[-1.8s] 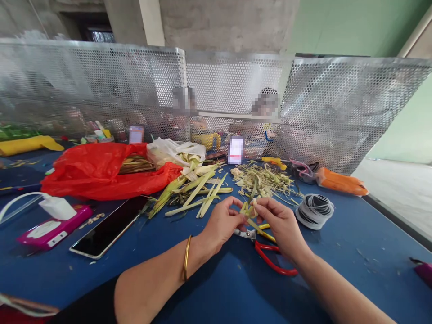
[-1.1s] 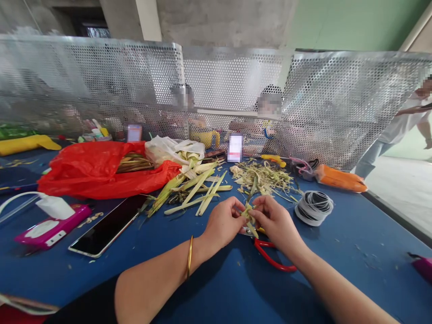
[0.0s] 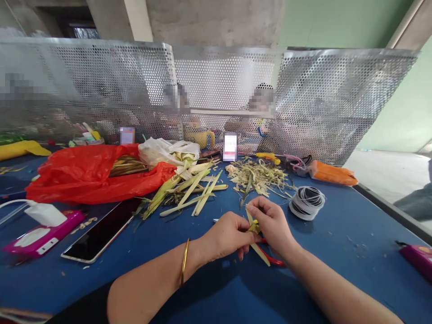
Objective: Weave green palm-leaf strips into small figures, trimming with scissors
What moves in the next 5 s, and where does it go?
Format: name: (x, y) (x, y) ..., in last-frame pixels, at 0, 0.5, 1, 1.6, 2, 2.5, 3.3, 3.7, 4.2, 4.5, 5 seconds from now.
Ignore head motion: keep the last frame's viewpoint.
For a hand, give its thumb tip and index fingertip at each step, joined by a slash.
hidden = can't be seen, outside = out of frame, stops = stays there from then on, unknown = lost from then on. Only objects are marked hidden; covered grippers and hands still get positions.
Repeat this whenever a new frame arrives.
woven palm-leaf star figure: (254, 229) (251, 226) (239, 200) (239, 201) (239, 203) (236, 201) (245, 216) (245, 219) (250, 227) (244, 218) (245, 215)
left hand: (267, 237)/(250, 246) (261, 233)/(247, 244) (246, 204)/(246, 202) (253, 205)/(250, 208) (247, 202)/(245, 207) (246, 203)/(240, 209) (252, 216)/(250, 222) (251, 221)/(250, 228) (253, 228)/(251, 240) (250, 201)/(250, 223) (252, 212)/(250, 221)
right hand: (246, 205)/(251, 213) (245, 207)/(250, 217) (237, 215)/(238, 223) (243, 213)/(244, 221) (239, 225)/(241, 238) (244, 208)/(248, 215) (248, 200)/(255, 212) (248, 202)/(247, 205) (248, 204)/(251, 214) (258, 189)/(256, 194) (255, 193)/(254, 202)

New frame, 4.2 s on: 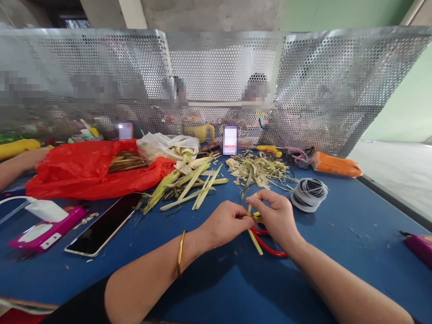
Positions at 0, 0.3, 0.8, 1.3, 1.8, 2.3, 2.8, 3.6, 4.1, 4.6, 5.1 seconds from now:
woven palm-leaf star figure: (250, 220) (244, 211) (245, 208) (240, 191) (235, 191) (238, 196) (236, 194) (235, 194) (240, 198) stops
left hand: (253, 221)/(251, 233) (250, 193)/(251, 216) (252, 205)/(250, 214) (250, 198)/(247, 198) (240, 193)/(238, 194) (247, 199)/(240, 201) (234, 183)/(237, 192) (243, 193)/(242, 200) (242, 197)/(245, 195) (241, 196)/(244, 194) (243, 196)/(251, 194)
right hand: (249, 197)/(251, 207) (258, 182)/(256, 187) (256, 186)/(254, 195) (239, 205)/(243, 223) (247, 199)/(249, 199) (242, 211)/(249, 226) (244, 204)/(252, 218) (252, 195)/(249, 207) (245, 200)/(247, 214) (246, 199)/(247, 212) (245, 201)/(238, 198)

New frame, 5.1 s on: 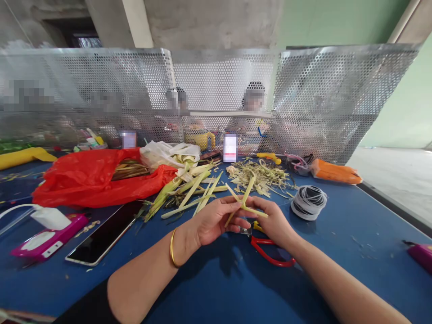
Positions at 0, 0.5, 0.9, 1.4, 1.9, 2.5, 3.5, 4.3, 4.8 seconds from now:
woven palm-leaf star figure: (242, 203) (241, 212) (242, 212) (246, 203) (228, 186) (243, 197) (241, 205) stops
wide pale palm-leaf strip: (182, 209) (182, 209) (182, 209) (182, 209) (182, 209) (182, 209) (192, 200) (237, 190) (243, 191)
left hand: (243, 203)/(250, 201) (251, 210)/(249, 222) (252, 219)/(249, 230) (250, 215)/(246, 230) (230, 192)/(232, 192) (244, 205)/(243, 207) (199, 197)/(203, 195) (233, 174)/(231, 179) (238, 181)/(239, 188)
right hand: (244, 209)/(238, 205) (247, 201)/(246, 210) (248, 199)/(247, 197) (246, 201)/(245, 204) (263, 196)/(260, 196) (254, 213)/(257, 222) (256, 213)/(266, 223) (243, 209)/(245, 201) (253, 199)/(250, 214)

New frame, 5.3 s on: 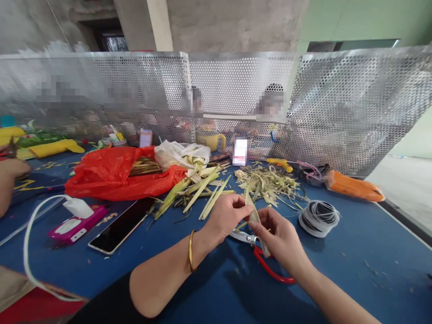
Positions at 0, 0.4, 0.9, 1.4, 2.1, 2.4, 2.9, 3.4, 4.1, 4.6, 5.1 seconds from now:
red and yellow handled scissors: (260, 247) (260, 247) (260, 247) (260, 247) (260, 247) (262, 246) (280, 249) (287, 227) (285, 234) (287, 231) (284, 238)
wide pale palm-leaf strip: (254, 219) (249, 210) (248, 209) (244, 208) (234, 203) (243, 229) (232, 208) (229, 203) (236, 216) (242, 217) (243, 220)
left hand: (253, 209)/(252, 212) (246, 199)/(243, 202) (251, 202)/(251, 208) (242, 194)/(249, 200) (238, 186)/(244, 197) (259, 213)/(258, 227) (244, 198)/(245, 203) (238, 189)/(243, 195) (251, 205)/(254, 213) (253, 205)/(250, 215) (256, 208)/(253, 219)
right hand: (250, 219)/(255, 225) (252, 219)/(256, 231) (248, 225)/(252, 229) (247, 229)/(253, 234) (289, 261)/(267, 232) (290, 259)/(264, 230) (292, 261)/(271, 238) (281, 248)/(278, 215) (276, 241)/(272, 223) (289, 234)/(292, 226) (276, 231)/(267, 226)

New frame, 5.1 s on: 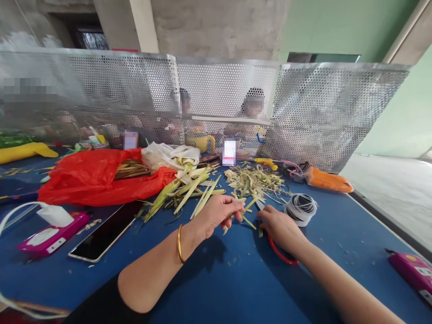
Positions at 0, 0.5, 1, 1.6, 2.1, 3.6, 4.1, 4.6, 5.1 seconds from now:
red and yellow handled scissors: (271, 229) (269, 242) stops
wide pale palm-leaf strip: (234, 214) (239, 210) (247, 214) (241, 200) (236, 200) (243, 233) (243, 234) (247, 235) (231, 207)
left hand: (245, 203)/(243, 213) (250, 209)/(245, 219) (246, 217)/(242, 222) (230, 194)/(226, 197) (226, 185)/(225, 193) (253, 210)/(254, 221) (251, 211)/(253, 220) (253, 211)/(252, 219) (232, 194)/(232, 201)
right hand: (264, 224)/(256, 221) (262, 193)/(260, 180) (254, 208)/(248, 202) (262, 213)/(250, 207) (255, 216)/(243, 214) (252, 207)/(255, 216) (255, 209)/(258, 217) (254, 204)/(258, 212) (281, 226)/(284, 228)

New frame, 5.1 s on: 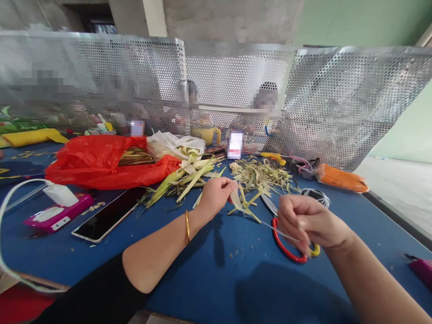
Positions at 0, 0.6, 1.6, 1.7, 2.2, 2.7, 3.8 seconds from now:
wide pale palm-leaf strip: (236, 198) (241, 212) (243, 217) (244, 217) (243, 211) (249, 189) (256, 192)
left hand: (237, 185)/(237, 192) (244, 190)/(247, 196) (247, 193)/(247, 198) (247, 194)/(247, 198) (244, 190)/(244, 196) (257, 201)/(250, 204) (259, 200)/(256, 205)
right hand: (293, 217)/(296, 221) (279, 194)/(266, 189) (291, 186)/(287, 171) (275, 195)/(267, 180) (250, 229)/(244, 231) (254, 213)/(247, 212) (258, 202)/(262, 205)

